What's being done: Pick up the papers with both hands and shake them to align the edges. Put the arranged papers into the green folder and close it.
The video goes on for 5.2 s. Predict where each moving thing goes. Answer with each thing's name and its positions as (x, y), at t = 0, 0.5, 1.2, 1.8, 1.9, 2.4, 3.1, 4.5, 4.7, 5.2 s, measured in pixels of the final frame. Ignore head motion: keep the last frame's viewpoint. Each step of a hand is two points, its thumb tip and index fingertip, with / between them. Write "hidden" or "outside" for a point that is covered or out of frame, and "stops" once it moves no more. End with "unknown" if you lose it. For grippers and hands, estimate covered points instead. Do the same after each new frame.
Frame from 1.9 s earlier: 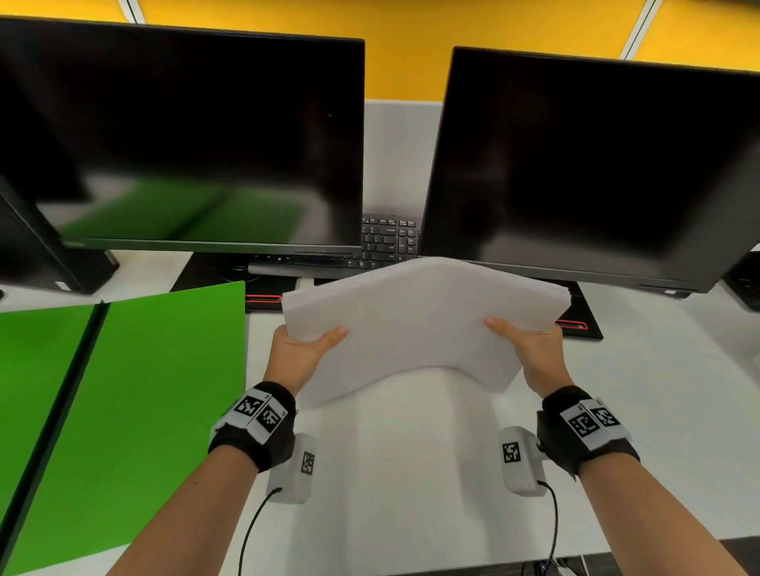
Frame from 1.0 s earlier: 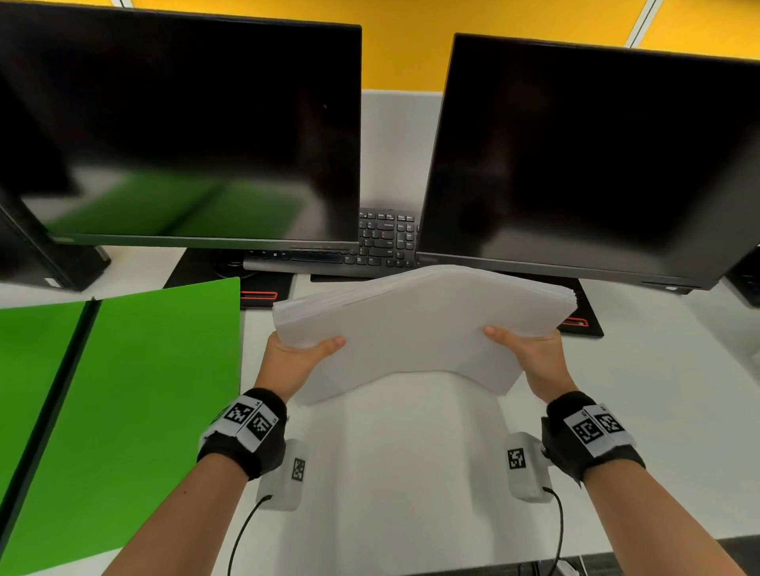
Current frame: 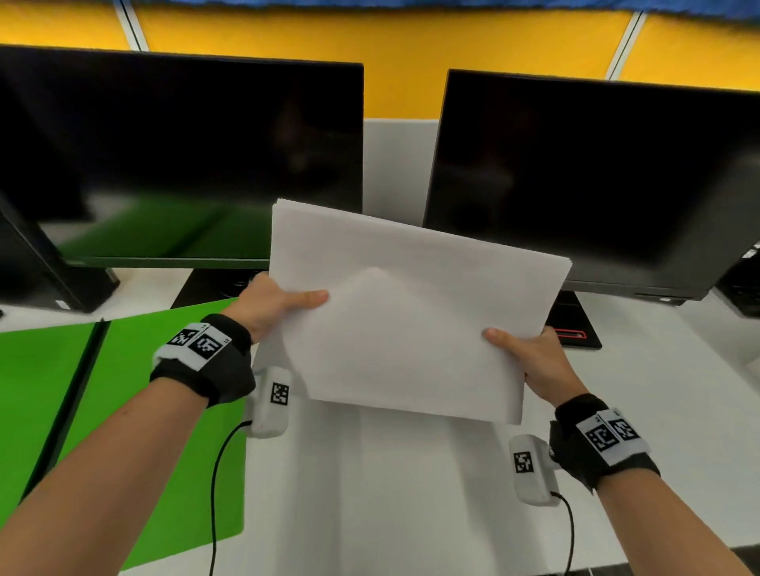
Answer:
stack of white papers: (410, 315) (443, 297) (424, 248) (379, 260) (380, 264) (392, 300) (378, 319) (218, 391) (149, 400) (120, 437)
left hand: (327, 300)/(324, 277) (323, 322)/(315, 319) (388, 284)/(388, 279) (341, 284)/(325, 261) (334, 283)/(324, 258) (333, 311)/(334, 298) (333, 323)/(341, 305) (175, 379)/(192, 384) (111, 391)/(115, 405) (75, 443)/(76, 439)
right hand: (491, 335)/(488, 312) (522, 326)/(526, 309) (506, 321)/(504, 296) (512, 335)/(502, 316) (494, 335)/(490, 323) (468, 298)/(453, 284) (433, 313)/(434, 289) (283, 380)/(292, 371) (223, 390)/(235, 381) (185, 420)/(215, 416)

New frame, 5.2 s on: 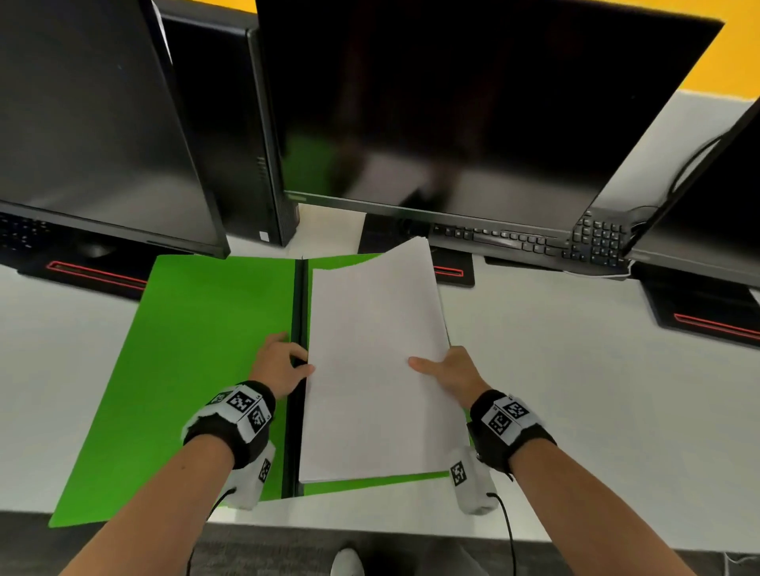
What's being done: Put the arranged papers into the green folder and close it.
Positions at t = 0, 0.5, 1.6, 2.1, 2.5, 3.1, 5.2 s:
stack of white papers: (375, 368) (425, 396) (440, 415) (447, 419) (441, 406) stops
green folder: (243, 356) (243, 356) (243, 356) (243, 356) (243, 356) (243, 356) (430, 396)
left hand: (311, 366)/(305, 362) (354, 389)/(348, 381) (380, 445)/(372, 385) (384, 442)/(374, 377) (384, 443)/(371, 379) (221, 432)/(195, 377) (516, 341)/(457, 285)
right hand: (406, 361)/(417, 361) (452, 388)/(460, 387) (465, 403)/(487, 402) (503, 422)/(510, 412) (435, 437)/(417, 393) (369, 417)/(365, 362) (455, 423)/(441, 390)

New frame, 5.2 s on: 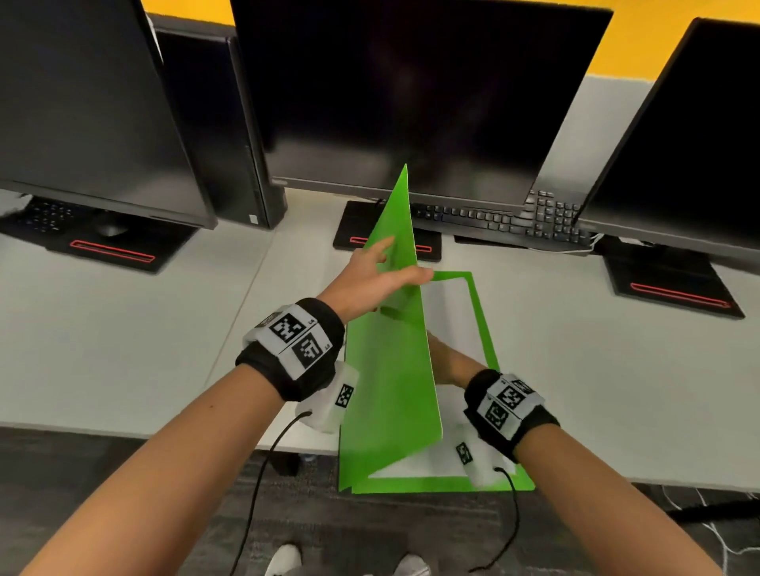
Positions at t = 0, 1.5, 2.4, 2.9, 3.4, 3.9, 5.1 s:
green folder: (392, 350) (424, 372) (421, 369) (436, 349) (514, 337) (547, 348) (563, 343)
left hand: (429, 268)/(393, 234) (407, 379)/(356, 336) (390, 371)/(351, 351) (402, 340)/(374, 319) (483, 343)/(450, 306) (525, 352)/(480, 319) (556, 383)/(516, 330)
right hand: (403, 361)/(395, 338) (483, 382)/(476, 361) (451, 367)/(475, 369) (477, 353)/(489, 347) (556, 336)/(567, 333) (587, 345)/(601, 346) (600, 380)/(612, 342)

